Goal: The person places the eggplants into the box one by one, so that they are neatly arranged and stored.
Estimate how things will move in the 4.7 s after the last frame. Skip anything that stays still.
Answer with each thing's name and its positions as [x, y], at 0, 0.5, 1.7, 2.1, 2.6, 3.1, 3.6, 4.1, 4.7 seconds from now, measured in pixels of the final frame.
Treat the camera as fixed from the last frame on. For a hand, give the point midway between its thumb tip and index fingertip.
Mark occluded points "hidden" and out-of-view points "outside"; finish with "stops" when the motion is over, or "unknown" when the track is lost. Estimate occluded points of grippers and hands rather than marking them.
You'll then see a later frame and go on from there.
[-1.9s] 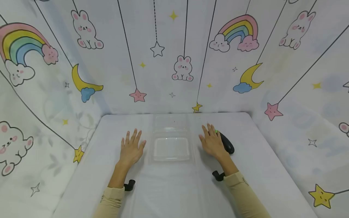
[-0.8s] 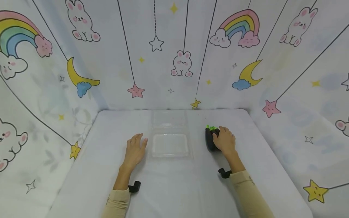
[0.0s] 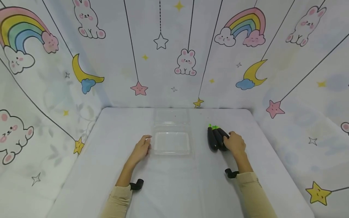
dark eggplant with green stem: [224, 136] [226, 136] [221, 123] [215, 120] [211, 118] [202, 121] [192, 122] [186, 124] [180, 125]
right hand: [229, 136] [229, 137] [227, 126] [221, 123] [217, 120] [207, 122] [200, 123] [193, 125] [187, 126]

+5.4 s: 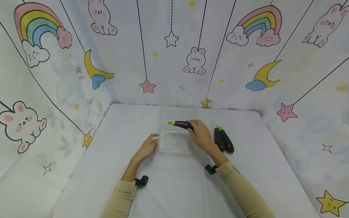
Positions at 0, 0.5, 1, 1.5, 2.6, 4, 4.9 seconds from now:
dark eggplant with green stem: [182, 125] [180, 126] [178, 128] [177, 128] [178, 132] [180, 134] [180, 134]
right hand: [188, 125] [185, 127] [182, 128] [182, 128] [184, 131] [216, 129] [227, 136]

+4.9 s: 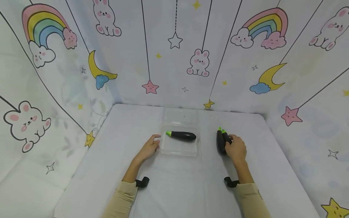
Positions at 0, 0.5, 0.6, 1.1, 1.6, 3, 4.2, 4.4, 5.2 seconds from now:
dark eggplant with green stem: [227, 139] [228, 139] [228, 139] [228, 139] [229, 135] [224, 127] [210, 125] [207, 125] [197, 127]
right hand: [230, 139] [231, 140] [231, 140] [231, 140] [233, 136] [229, 129] [215, 127] [213, 127] [201, 129]

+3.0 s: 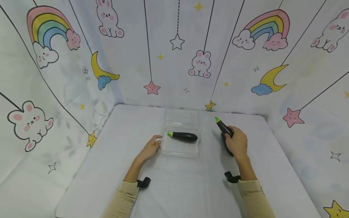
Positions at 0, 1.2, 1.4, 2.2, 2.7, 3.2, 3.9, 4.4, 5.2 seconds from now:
dark eggplant with green stem: [225, 128] [212, 126] [209, 126] [198, 128] [191, 131] [186, 134] [182, 136] [181, 138] [182, 140]
right hand: [230, 130] [217, 127] [214, 128] [203, 130] [195, 133] [191, 136] [187, 138] [185, 140] [186, 142]

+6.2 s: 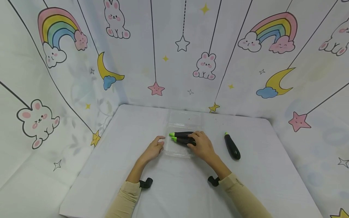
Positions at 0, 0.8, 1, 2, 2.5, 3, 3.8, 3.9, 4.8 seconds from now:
dark eggplant with green stem: [232, 147] [232, 147] [232, 147] [232, 147] [231, 142] [231, 142] [232, 140] [232, 139] [224, 133]
right hand: [189, 141] [201, 134] [206, 134] [227, 139] [232, 143] [234, 145] [235, 143] [234, 142] [226, 136]

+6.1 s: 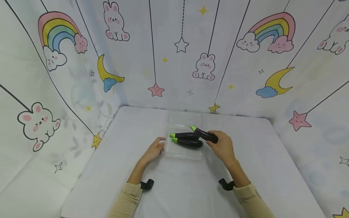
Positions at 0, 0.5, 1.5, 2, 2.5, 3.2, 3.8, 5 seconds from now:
dark eggplant with green stem: [205, 135] [198, 136] [190, 140] [187, 142] [185, 145] [185, 147] [185, 148] [187, 149]
left hand: [166, 141] [166, 141] [166, 141] [166, 141] [166, 141] [166, 141] [166, 141] [165, 128]
right hand: [209, 137] [202, 139] [195, 143] [192, 144] [189, 148] [189, 150] [189, 151] [207, 129]

